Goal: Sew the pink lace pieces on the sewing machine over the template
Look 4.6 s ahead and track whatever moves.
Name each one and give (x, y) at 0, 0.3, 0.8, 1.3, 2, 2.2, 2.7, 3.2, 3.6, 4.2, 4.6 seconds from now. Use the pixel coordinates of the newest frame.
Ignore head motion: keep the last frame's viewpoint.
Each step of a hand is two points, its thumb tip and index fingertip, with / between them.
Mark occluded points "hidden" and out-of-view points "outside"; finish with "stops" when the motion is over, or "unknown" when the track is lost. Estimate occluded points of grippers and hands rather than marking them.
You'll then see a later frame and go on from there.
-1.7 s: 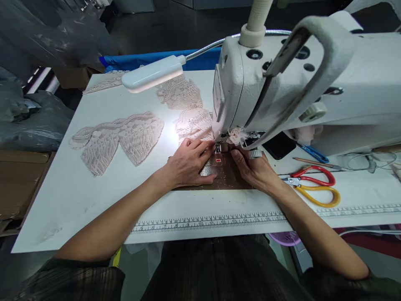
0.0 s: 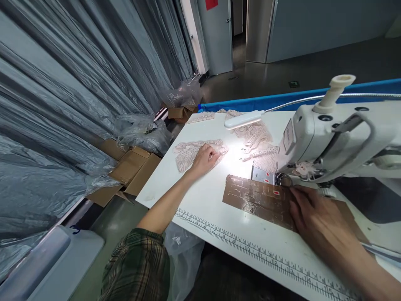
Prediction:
pink lace piece: (196, 152) (198, 152) (205, 152) (268, 206) (274, 208) (271, 205) (267, 202) (253, 201) stops
left hand: (218, 155)/(215, 158) (215, 154)/(214, 158) (195, 145)/(202, 145) (281, 214)/(272, 182) (241, 190)/(255, 185) (243, 184)/(248, 179) (260, 219)/(263, 189) (255, 192)/(251, 176) (256, 192)/(250, 177) (256, 201)/(250, 177) (258, 201)/(250, 176)
right hand: (291, 204)/(288, 187) (291, 201)/(289, 190) (282, 208)/(273, 198) (269, 245)/(265, 239) (290, 196)/(296, 199) (294, 191)/(301, 191) (281, 184)/(284, 186) (288, 196)/(278, 189) (278, 200)/(268, 190) (280, 203)/(268, 188) (282, 205)/(271, 196)

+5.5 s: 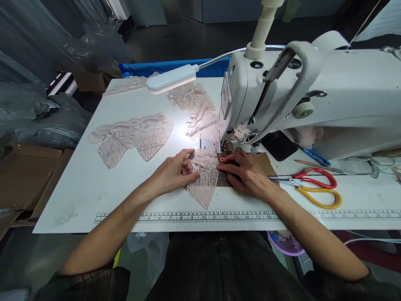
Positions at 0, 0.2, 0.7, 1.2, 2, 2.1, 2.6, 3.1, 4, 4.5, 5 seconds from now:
pink lace piece: (204, 176) (204, 176) (203, 176) (207, 178) (210, 170) (210, 170) (210, 168) (211, 162) (212, 156) (209, 152) (211, 148)
left hand: (201, 175)/(198, 153) (201, 176)/(199, 152) (202, 176)/(197, 151) (208, 165)/(209, 159) (219, 164)/(220, 152) (218, 165)/(221, 152) (217, 164)/(222, 152) (219, 165)/(222, 160) (219, 161)/(221, 150) (210, 136)/(208, 130) (219, 178)/(215, 174)
right hand: (227, 176)/(216, 170) (227, 175)/(216, 170) (227, 179)/(214, 175) (227, 178)/(213, 174) (230, 173)/(219, 168) (230, 173)/(218, 168) (229, 172)/(219, 166) (229, 172)/(218, 165) (230, 166)/(219, 157) (229, 168)/(219, 159) (238, 160)/(229, 151)

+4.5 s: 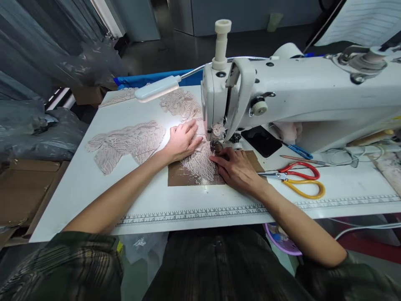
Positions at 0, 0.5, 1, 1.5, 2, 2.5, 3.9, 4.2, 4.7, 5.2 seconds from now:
pink lace piece: (199, 154) (200, 149) (199, 149) (200, 149) (200, 148) (198, 150) (200, 145) (198, 143) (197, 140) (198, 139)
left hand: (200, 138)/(199, 133) (209, 177)/(205, 173) (207, 167)/(205, 169) (204, 167)/(205, 168) (207, 172)/(209, 173) (207, 176)/(211, 177) (207, 175)/(208, 179) (206, 173)/(208, 175) (209, 167)/(209, 168) (207, 162)/(209, 165)
right hand: (219, 167)/(210, 160) (226, 159)/(217, 151) (212, 175)/(209, 167) (218, 176)/(206, 171) (218, 179)/(210, 179) (224, 163)/(213, 156) (222, 171)/(210, 170) (221, 170)/(209, 167) (221, 164)/(211, 158) (229, 159)/(220, 155)

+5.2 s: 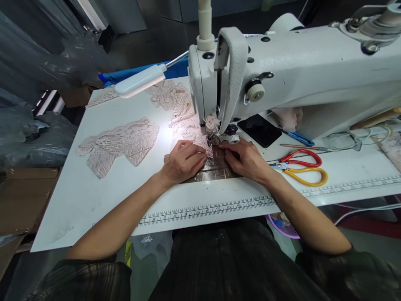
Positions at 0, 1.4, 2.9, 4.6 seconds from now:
pink lace piece: (192, 135) (189, 129) (187, 124) (187, 125)
left hand: (204, 158)/(206, 160) (207, 164)/(208, 159) (207, 162)/(207, 145) (204, 158)/(208, 148)
right hand: (227, 153)/(217, 149) (219, 158)/(208, 149) (217, 158)/(210, 153) unknown

